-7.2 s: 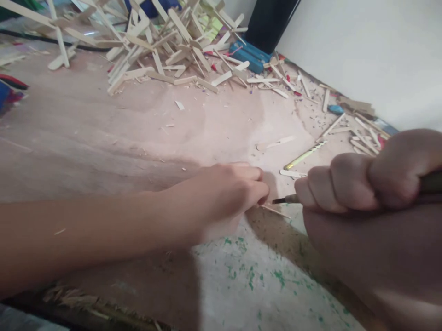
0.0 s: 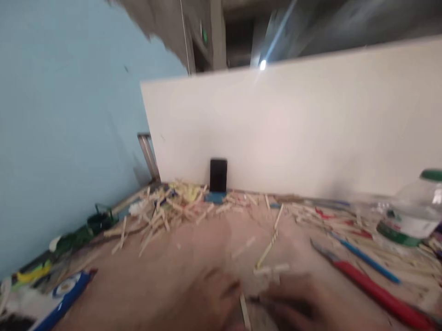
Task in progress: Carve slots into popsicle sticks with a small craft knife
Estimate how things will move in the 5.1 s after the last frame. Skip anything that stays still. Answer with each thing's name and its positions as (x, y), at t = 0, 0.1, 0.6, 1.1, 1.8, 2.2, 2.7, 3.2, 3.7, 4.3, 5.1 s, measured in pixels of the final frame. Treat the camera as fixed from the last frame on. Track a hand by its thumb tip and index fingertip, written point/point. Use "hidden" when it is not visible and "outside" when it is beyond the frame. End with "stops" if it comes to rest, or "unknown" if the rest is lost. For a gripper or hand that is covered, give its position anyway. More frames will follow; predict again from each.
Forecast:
small craft knife: (276, 304) (281, 291) (281, 315) (277, 311) (274, 312) (272, 310) (272, 312) (272, 314) (273, 317) (274, 315) (273, 311)
left hand: (249, 319)/(245, 291) (234, 303)/(241, 297) (217, 304)/(239, 326) (225, 301)/(237, 324) (229, 305)/outside (229, 300)/outside (232, 306)/outside (229, 300)/outside (225, 300)/outside (230, 304)/outside (225, 302)/outside
right hand: (269, 299)/(250, 312) (267, 299)/(249, 302) (275, 309)/(255, 307) (272, 315)/(252, 315) (271, 323)/(253, 318) (284, 324)/(247, 299) unknown

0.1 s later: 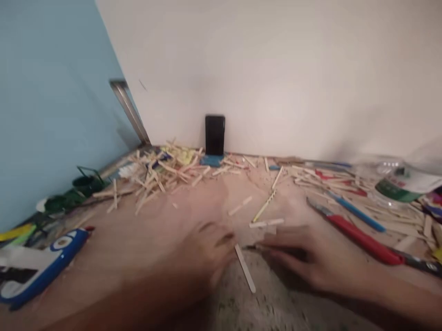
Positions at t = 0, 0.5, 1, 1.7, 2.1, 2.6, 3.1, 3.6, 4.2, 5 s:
small craft knife: (280, 250) (279, 269) (275, 266) (271, 266) (270, 265) (270, 267) (270, 269) (271, 270) (271, 268) (270, 266)
left hand: (233, 258)/(239, 253) (217, 260)/(237, 275) (225, 257)/(235, 274) (229, 262)/(232, 282) (228, 257)/(229, 280) (231, 261)/(224, 290) (228, 257)/(230, 285) (225, 257)/(224, 290) (229, 260)/(224, 287) (224, 259)/(226, 288)
right hand: (265, 257)/(247, 258) (272, 264)/(253, 262) (269, 269)/(250, 268) (267, 275)/(251, 270) (280, 275)/(246, 256) unknown

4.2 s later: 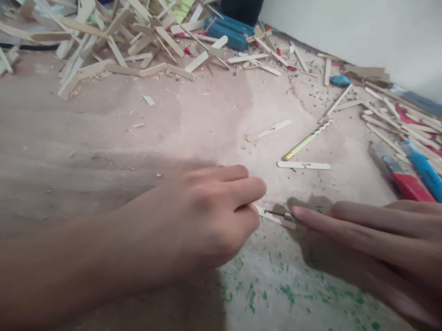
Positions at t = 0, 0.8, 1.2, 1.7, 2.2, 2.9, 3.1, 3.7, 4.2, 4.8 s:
small craft knife: (318, 228) (323, 227) (320, 226) (319, 229) (320, 230) (328, 231) (324, 231) (325, 232) (323, 229) (327, 230)
right hand: (333, 234)/(286, 216) (328, 227)/(285, 210) (327, 227)/(289, 218) (322, 237)/(284, 215) (330, 235)/(284, 212) (321, 233)/(284, 220) (312, 238)/(278, 220) (309, 237)/(274, 222) (298, 229)/(273, 213) (300, 230)/(270, 223)

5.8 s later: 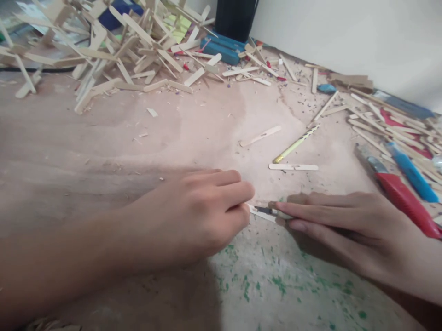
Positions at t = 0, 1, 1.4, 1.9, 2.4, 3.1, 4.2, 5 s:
small craft knife: (304, 222) (302, 226) (305, 222) (331, 209) (307, 218) (306, 219) (303, 222) (303, 222)
left hand: (241, 204)/(229, 223) (241, 205)/(231, 225) (242, 207)/(234, 220) (225, 197)/(238, 220) (232, 195)/(236, 217) (234, 184)/(232, 208) stops
right hand: (289, 222)/(256, 211) (292, 225)/(260, 219) (292, 219)/(267, 214) (305, 206)/(282, 201) (291, 215)/(268, 206) (291, 216)/(266, 207) (288, 217)/(264, 208) (286, 219)/(263, 208)

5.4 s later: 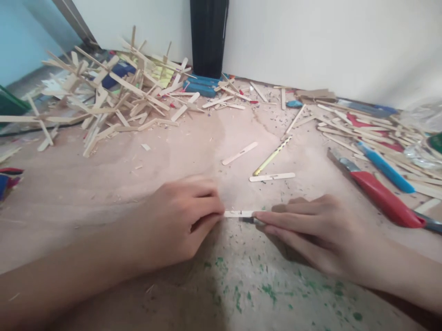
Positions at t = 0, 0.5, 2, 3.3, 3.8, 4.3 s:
small craft knife: (283, 227) (285, 224) (278, 228) (290, 202) (295, 199) (294, 197)
popsicle stick with slot markings: (241, 214) (237, 222) (238, 219) (230, 200) stops
left hand: (218, 207)/(220, 222) (241, 245)/(248, 202) (243, 252)/(250, 203) (227, 221)/(227, 227) (217, 204)/(223, 206) (208, 207)/(225, 213)
right hand: (268, 226)/(250, 223) (276, 224)/(252, 221) (266, 227)/(246, 224) (275, 199)/(258, 193) (279, 195)/(260, 190) (282, 192)/(262, 185)

